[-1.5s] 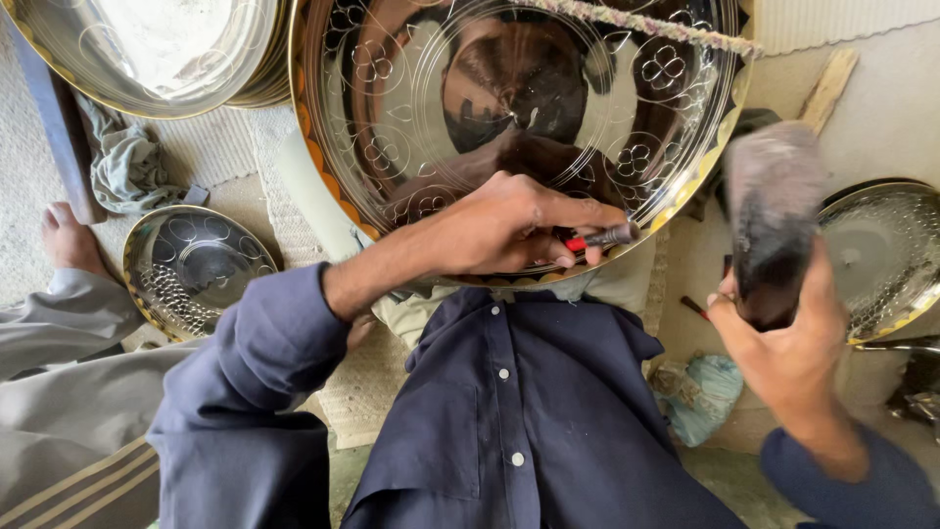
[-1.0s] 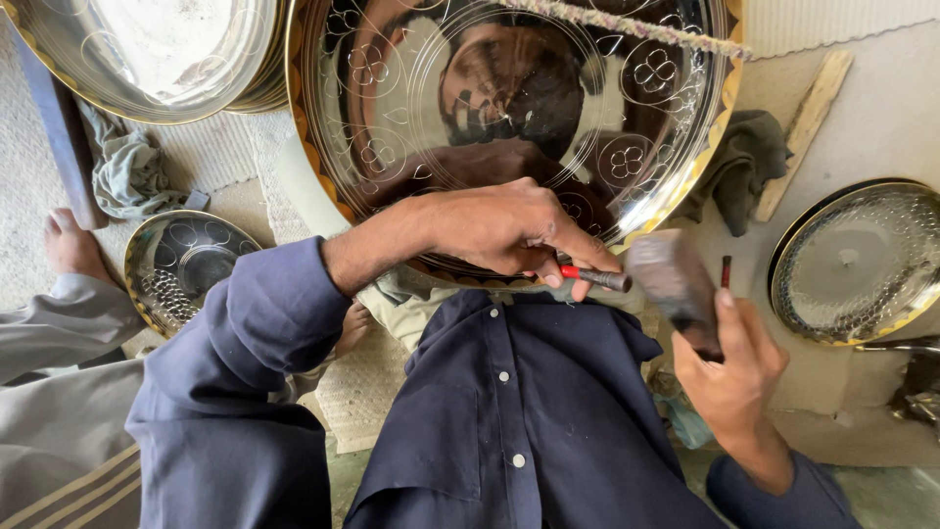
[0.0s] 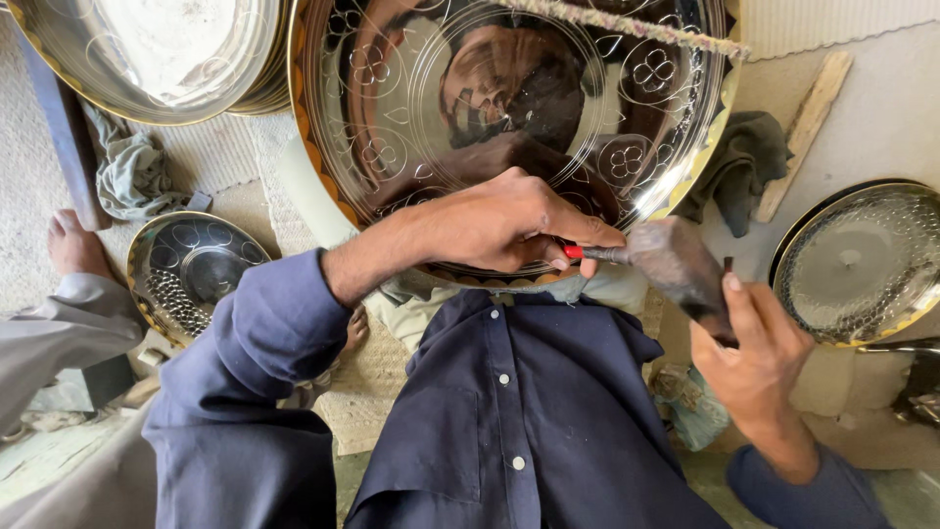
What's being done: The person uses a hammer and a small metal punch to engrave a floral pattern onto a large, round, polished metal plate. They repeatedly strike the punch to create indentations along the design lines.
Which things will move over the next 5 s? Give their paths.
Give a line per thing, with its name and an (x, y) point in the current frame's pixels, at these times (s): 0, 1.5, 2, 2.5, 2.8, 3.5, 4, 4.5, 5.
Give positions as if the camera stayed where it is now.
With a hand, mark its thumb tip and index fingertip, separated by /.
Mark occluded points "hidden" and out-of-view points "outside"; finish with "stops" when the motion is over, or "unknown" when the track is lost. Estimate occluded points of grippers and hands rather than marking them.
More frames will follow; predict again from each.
dark wooden mallet bar: (687, 279) (653, 159) (713, 81) (682, 158) (754, 163) (690, 274) (825, 324) (699, 240) (751, 188)
small metal punch with red band: (595, 253) (536, 191) (506, 186) (550, 185) (589, 202) (605, 247) (607, 259) (600, 222) (586, 203)
left hand: (538, 254)/(628, 238) (541, 222)/(535, 167) (530, 206)/(501, 167) (550, 211)/(550, 156) (574, 229)/(603, 174) (575, 261)/(635, 232) (572, 266)/(644, 248) (563, 237)/(620, 201) (555, 226)/(599, 183)
right hand: (699, 318)/(728, 288) (751, 216)/(670, 120) (724, 155)/(703, 31) (761, 214)/(727, 106) (732, 258)/(779, 145) (685, 313)/(733, 265) (718, 306)/(818, 292) (728, 281)/(753, 228) (727, 257)/(798, 172)

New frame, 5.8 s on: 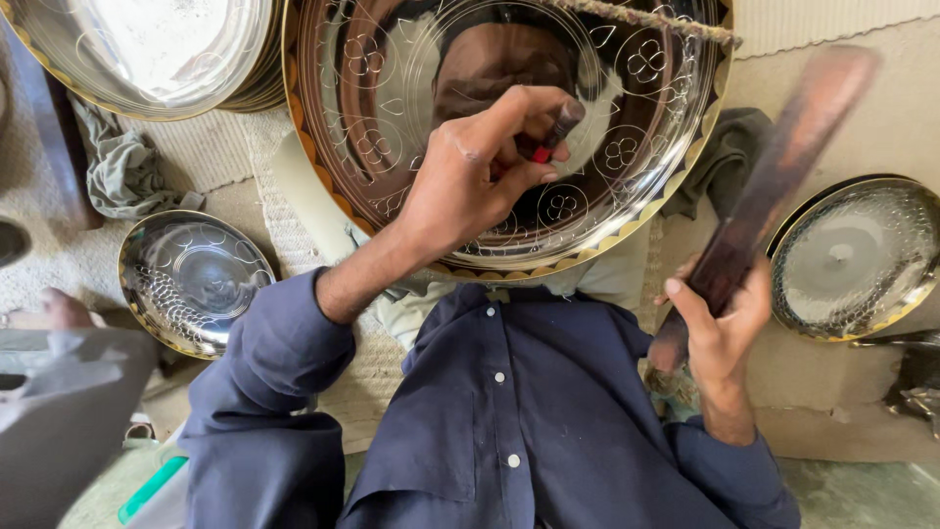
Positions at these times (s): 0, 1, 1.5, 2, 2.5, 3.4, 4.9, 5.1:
dark wooden mallet bar: (761, 206) (694, 94) (691, 139) (713, 128) (732, 123) (692, 139) (727, 86) (722, 80)
small metal punch with red band: (555, 135) (495, 157) (543, 159) (573, 161) (582, 172) (549, 164) hidden (479, 148)
left hand: (549, 172)/(562, 102) (527, 173)/(484, 131) (547, 176)/(547, 119) (554, 188)/(581, 124) (561, 201)/(588, 140) (525, 179)/(556, 122) (516, 150)/(484, 126) (515, 166)/(483, 138)
right hand: (672, 275)/(714, 247) (750, 184)/(769, 66) (767, 194)/(724, 94) (750, 205)/(763, 97) (751, 198)/(786, 101) (773, 225)/(759, 140) (807, 110)/(649, 50) (795, 104)/(668, 30)

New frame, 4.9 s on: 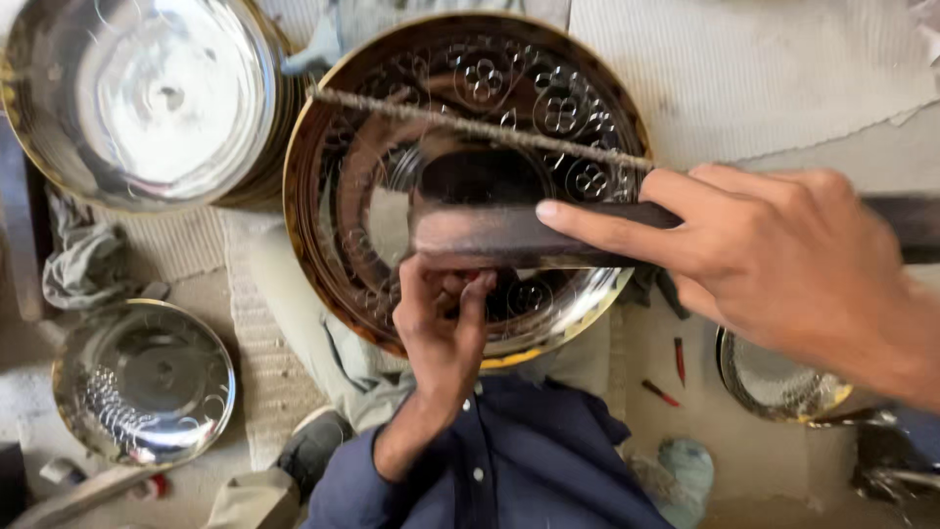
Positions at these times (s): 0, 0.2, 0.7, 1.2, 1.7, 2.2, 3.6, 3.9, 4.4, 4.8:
dark wooden mallet bar: (617, 235) (612, 232) (618, 262) (606, 269) (647, 207) (692, 224) (693, 287) (685, 309) (690, 302) (680, 307)
small metal punch with red band: hidden (449, 276) (468, 303) (435, 314) (448, 355) (431, 359) (425, 340) (419, 323) (401, 321) (409, 330)
large polished metal plate with floral engraving: (467, 191) (467, 191) (467, 191) (467, 191) (467, 191) (470, 256) (472, 247) (473, 252) stops
left hand: (479, 274)/(452, 258) (478, 288)/(452, 269) (478, 301)/(452, 285) (470, 324)/(433, 306) (468, 335)/(433, 348) (460, 336)/(414, 355) (436, 324)/(419, 322) (437, 323)/(420, 309) (421, 326)/(398, 308) (427, 329)/(406, 315)
right hand: (674, 247)/(560, 216) (665, 244)/(569, 206) (673, 270)/(560, 233) (648, 300)/(580, 216) (631, 264)/(696, 208) (632, 285)/(691, 239) (616, 325)/(660, 305) (612, 343)/(656, 316) (615, 338)/(655, 324) (610, 342)/(648, 322)

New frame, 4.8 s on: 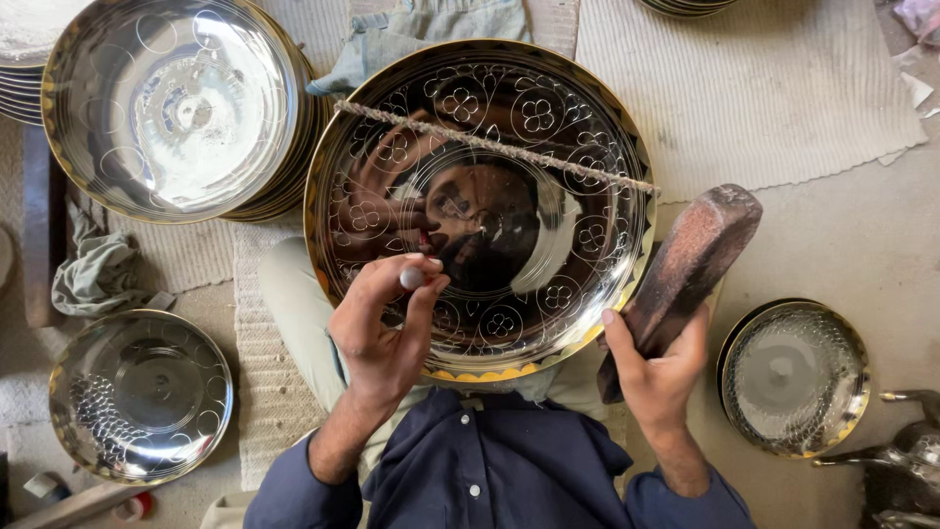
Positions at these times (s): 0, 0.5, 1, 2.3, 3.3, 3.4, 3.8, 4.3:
dark wooden mallet bar: (681, 282) (664, 296) (684, 351) (703, 330) (692, 320) (633, 328) (630, 354) (682, 372)
small metal punch with red band: (417, 275) (417, 269) (488, 254) (539, 273) (560, 292) (558, 296) (563, 316) (555, 317)
left hand: (434, 279)/(416, 256) (427, 269)/(411, 253) (494, 285)/(495, 236) (519, 299)/(554, 249) (526, 296)/(584, 276) (533, 306)/(585, 275) (530, 324)/(598, 308) (525, 318)/(590, 316)
right hand: (611, 315)/(649, 297) (596, 323)/(632, 299) (597, 353)/(614, 342) (613, 337)/(646, 321) (650, 372)/(723, 315) (640, 384)/(669, 334) (624, 392)/(667, 372) (631, 376)/(705, 365)

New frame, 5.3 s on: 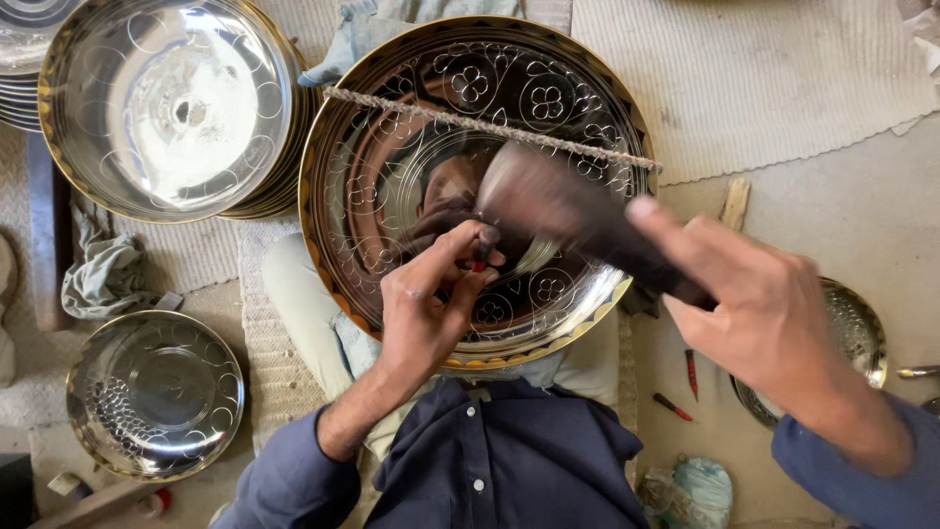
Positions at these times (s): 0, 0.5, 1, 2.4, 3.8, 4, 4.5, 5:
dark wooden mallet bar: (599, 228) (737, 279) (646, 364) (596, 246) (662, 342) (663, 305) (581, 252) (616, 230)
small metal punch with red band: (483, 250) (527, 269) (546, 325) (480, 252) (538, 317) (530, 293) (464, 271) (480, 257)
left hand: (477, 272)/(483, 220) (509, 291)/(537, 243) (511, 328)/(579, 321) (485, 275)/(480, 219) (511, 328)/(564, 307) (506, 306)/(552, 273) (469, 286)/(463, 233) (482, 283)/(482, 236)
right hand: (666, 286)/(644, 202) (675, 308)/(703, 285) (612, 380)/(647, 362) (669, 296)/(620, 210) (618, 371)/(657, 333) (627, 354)/(668, 295) (662, 278)/(585, 223) (681, 266)/(647, 194)

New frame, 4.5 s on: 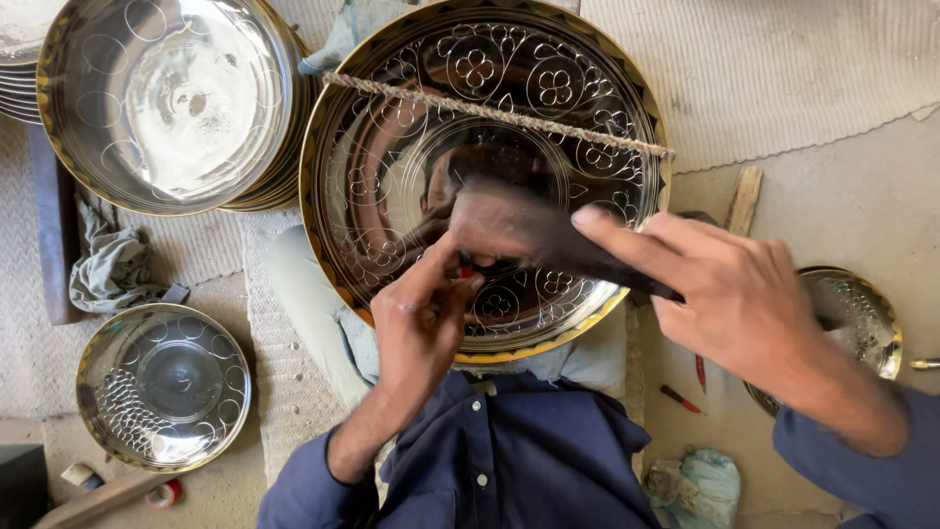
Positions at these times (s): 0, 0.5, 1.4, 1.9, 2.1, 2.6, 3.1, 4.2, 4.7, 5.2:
dark wooden mallet bar: (587, 247) (624, 225) (668, 362) (653, 358) (635, 367) (612, 259) (576, 229) (615, 316) (661, 384) (632, 315)
small metal punch with red band: (466, 267) (482, 253) (548, 309) (544, 325) (542, 322) (507, 265) (462, 255) (532, 300) (542, 343) (534, 298)
left hand: (471, 282)/(464, 228) (484, 279)/(484, 231) (520, 322)/(575, 296) (510, 328)/(575, 318) (509, 329)/(569, 315) (490, 281)/(519, 232) (469, 282)/(463, 231) (504, 314)/(550, 283) (516, 348)/(583, 346) (505, 314)/(556, 281)
right hand: (672, 274)/(592, 218) (692, 262)/(658, 189) (626, 376)/(704, 350) (621, 377)/(645, 367) (610, 382)/(656, 355) (655, 320)/(653, 237) (665, 279)/(601, 191) (647, 370)/(656, 306) (613, 393)/(654, 385) (643, 367)/(668, 314)

